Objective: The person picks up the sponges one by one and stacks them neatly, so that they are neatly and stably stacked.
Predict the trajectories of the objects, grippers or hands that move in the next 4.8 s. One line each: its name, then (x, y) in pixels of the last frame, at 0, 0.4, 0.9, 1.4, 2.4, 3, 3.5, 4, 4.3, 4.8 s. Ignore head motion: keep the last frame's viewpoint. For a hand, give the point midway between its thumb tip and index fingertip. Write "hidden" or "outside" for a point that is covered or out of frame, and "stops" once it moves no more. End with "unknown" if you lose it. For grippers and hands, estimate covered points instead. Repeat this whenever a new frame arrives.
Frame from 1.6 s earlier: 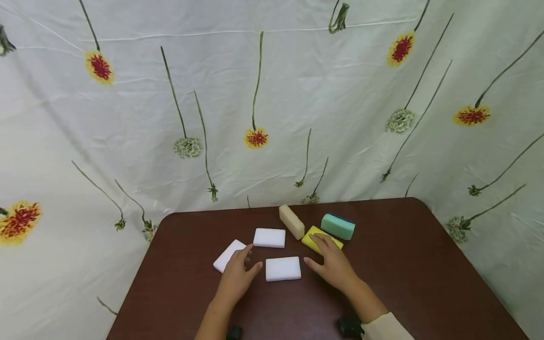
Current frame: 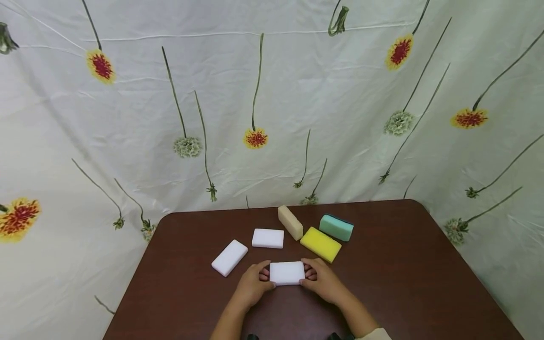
yellow sponge: (320, 244) (320, 244) (320, 244) (320, 244) (320, 243) (320, 245) (320, 247) (313, 255) (306, 258) (296, 265)
right hand: (289, 270) (290, 271) (299, 262) (319, 250) (323, 250) (323, 251) (324, 254) (317, 260) (311, 261) (301, 265)

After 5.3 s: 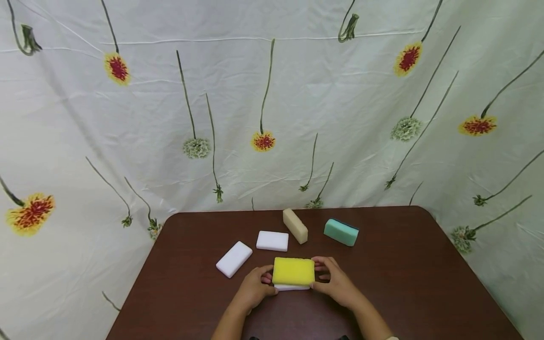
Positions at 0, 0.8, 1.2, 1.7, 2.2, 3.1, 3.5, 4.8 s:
right hand: (299, 271) (297, 272) (297, 271) (297, 272) (297, 271) (318, 249) (328, 242) (345, 231)

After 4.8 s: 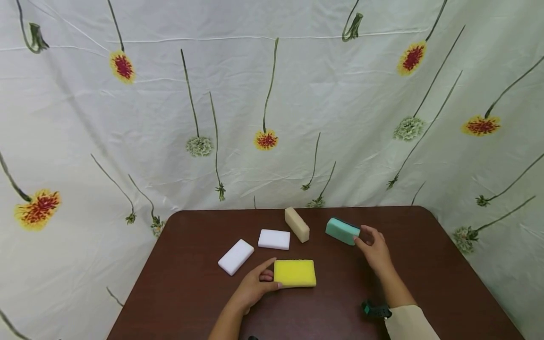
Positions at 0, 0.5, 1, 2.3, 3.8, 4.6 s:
green sponge with blue scouring pad: (343, 231) (342, 231) (342, 231) (335, 235) (309, 249) (300, 254)
right hand: (347, 230) (345, 234) (343, 234) (338, 235) (311, 248) (303, 255)

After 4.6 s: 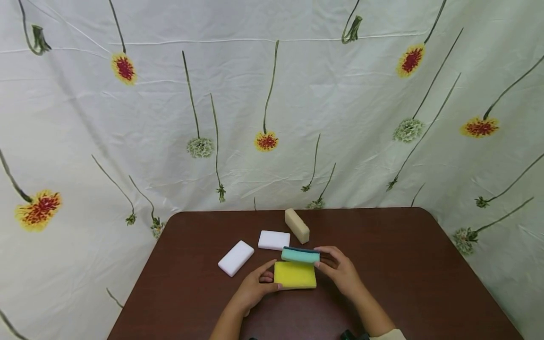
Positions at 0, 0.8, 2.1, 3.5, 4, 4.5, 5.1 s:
green sponge with blue scouring pad: (300, 255) (299, 266) stops
left hand: (269, 272) (269, 271) (269, 271) (268, 272) (264, 269) (251, 259) (232, 256)
right hand: (303, 256) (299, 268) (295, 266) stops

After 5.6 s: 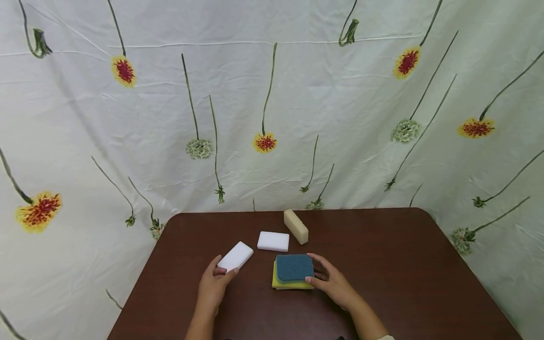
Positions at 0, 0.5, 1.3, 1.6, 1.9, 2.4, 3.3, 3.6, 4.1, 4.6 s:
white sponge: (235, 258) (235, 258) (235, 258) (235, 258) (235, 258) (236, 258) (238, 253) (242, 248) (257, 250) (274, 253)
left hand: (219, 261) (213, 265) (215, 268) (216, 268) (215, 269) (215, 269) (213, 260) (218, 256) (231, 254) (249, 256)

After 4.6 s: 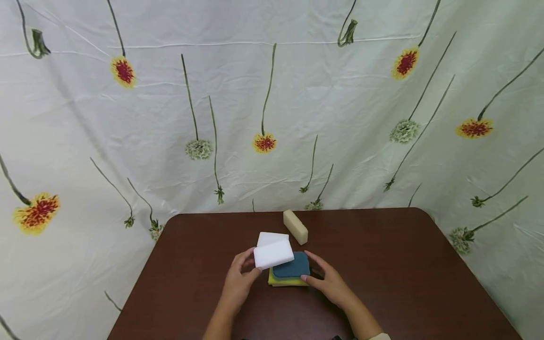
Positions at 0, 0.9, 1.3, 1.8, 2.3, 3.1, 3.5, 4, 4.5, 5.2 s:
white sponge: (274, 253) (289, 261) stops
left hand: (249, 257) (264, 261) (263, 260) (263, 260) (266, 260) (267, 260) (266, 258) (256, 248) (248, 240) (246, 238)

